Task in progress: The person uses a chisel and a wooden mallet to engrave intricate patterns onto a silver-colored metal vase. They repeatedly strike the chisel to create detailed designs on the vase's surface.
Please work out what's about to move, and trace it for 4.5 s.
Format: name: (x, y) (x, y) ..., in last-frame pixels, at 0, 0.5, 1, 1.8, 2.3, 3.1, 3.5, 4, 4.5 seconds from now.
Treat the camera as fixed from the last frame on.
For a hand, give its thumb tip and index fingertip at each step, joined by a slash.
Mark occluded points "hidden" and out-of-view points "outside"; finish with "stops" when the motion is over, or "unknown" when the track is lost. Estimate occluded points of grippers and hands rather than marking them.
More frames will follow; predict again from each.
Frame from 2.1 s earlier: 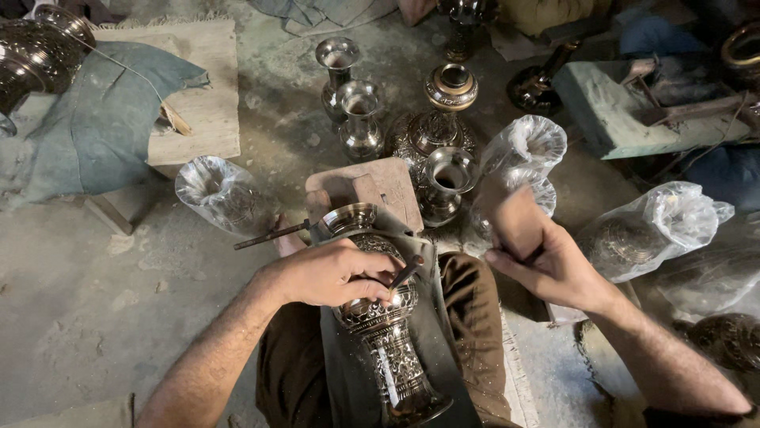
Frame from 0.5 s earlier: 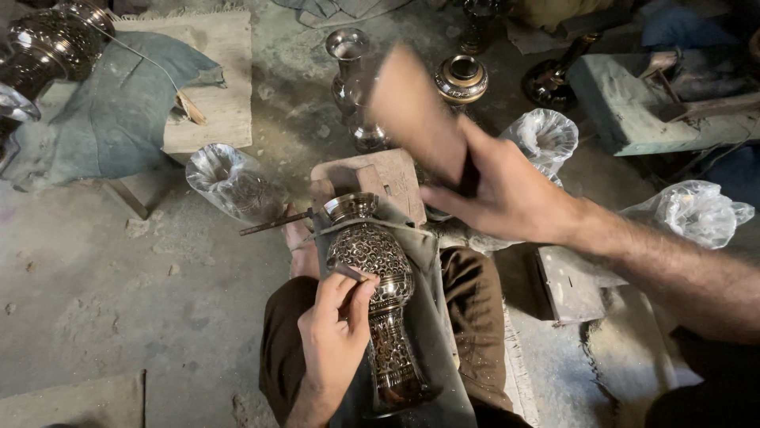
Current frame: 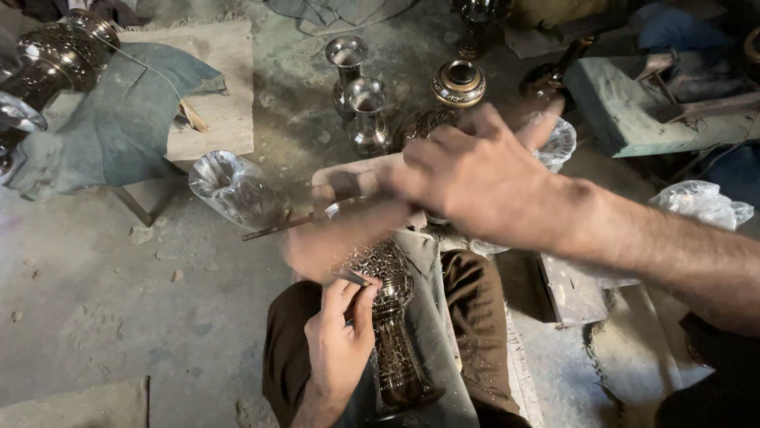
wooden mallet: (422, 190) (396, 187) (441, 181) (470, 197) (435, 190) (456, 300) (505, 274) (498, 286) (500, 285)
small dark metal chisel: (355, 278) (357, 278) (358, 273) (360, 269) (354, 274) (411, 265) (417, 280) stops
left hand: (370, 289)/(359, 277) (373, 288)/(362, 278) (374, 286)/(366, 278) (372, 284)/(367, 272) (368, 286)/(358, 271) (391, 292)/(401, 282) (398, 298)/(412, 279) stops
right hand: (429, 193)/(390, 170) (434, 191)/(398, 160) (455, 194)/(407, 166) (477, 203)/(438, 183) (419, 193)/(380, 162) (448, 335)/(453, 300) (480, 304)/(494, 272) (499, 307)/(517, 270) (503, 311)/(520, 270)

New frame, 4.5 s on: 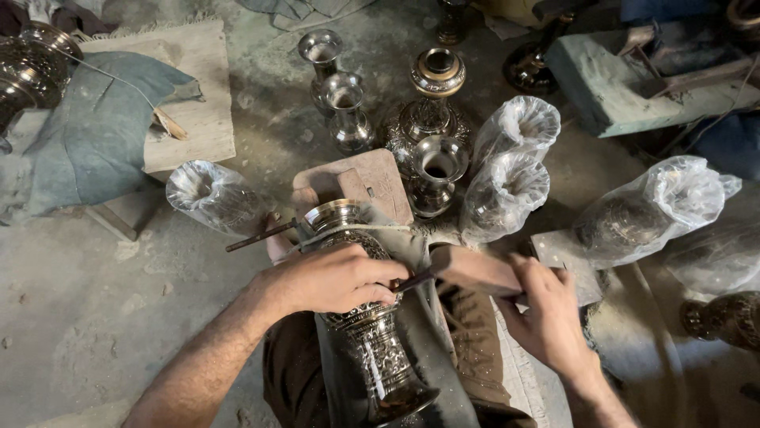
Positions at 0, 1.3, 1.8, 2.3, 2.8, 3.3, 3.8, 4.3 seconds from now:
wooden mallet: (493, 276) (492, 263) (469, 274) (519, 244) (498, 250) (491, 251) (502, 244) (486, 230)
small dark metal chisel: (412, 282) (417, 272) (415, 258) (415, 260) (417, 261) (418, 261) (419, 260) (417, 253)
left hand: (390, 296)/(406, 280) (397, 293)/(414, 267) (395, 285)/(408, 267) (395, 283)/(407, 262) (392, 282)/(407, 263) (394, 284)/(411, 259) (393, 280)/(415, 258) (395, 280)/(409, 257)
right hand: (497, 302)/(511, 260) (491, 285)/(506, 243) (460, 302)/(470, 270) (489, 263)/(502, 229) (486, 270)/(497, 237) (491, 272)/(501, 235) (491, 275)/(501, 239) (475, 267)/(481, 240)

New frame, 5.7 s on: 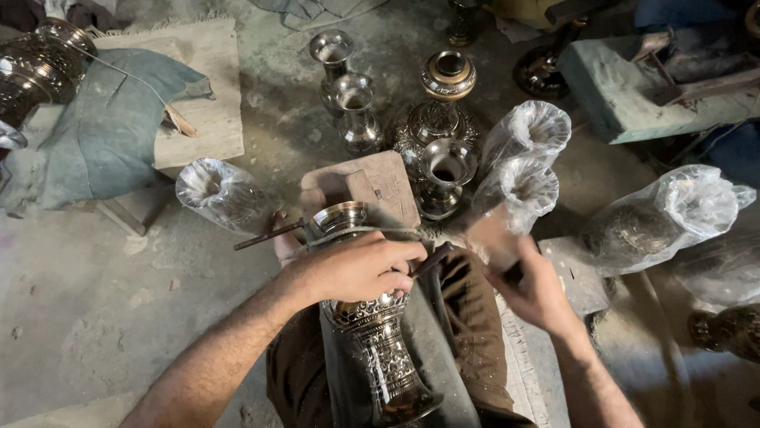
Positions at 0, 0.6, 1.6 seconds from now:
wooden mallet: (501, 247) (499, 250) (469, 271)
right hand: (489, 275)/(501, 241) (489, 274)/(501, 247) (476, 303)/(474, 257)

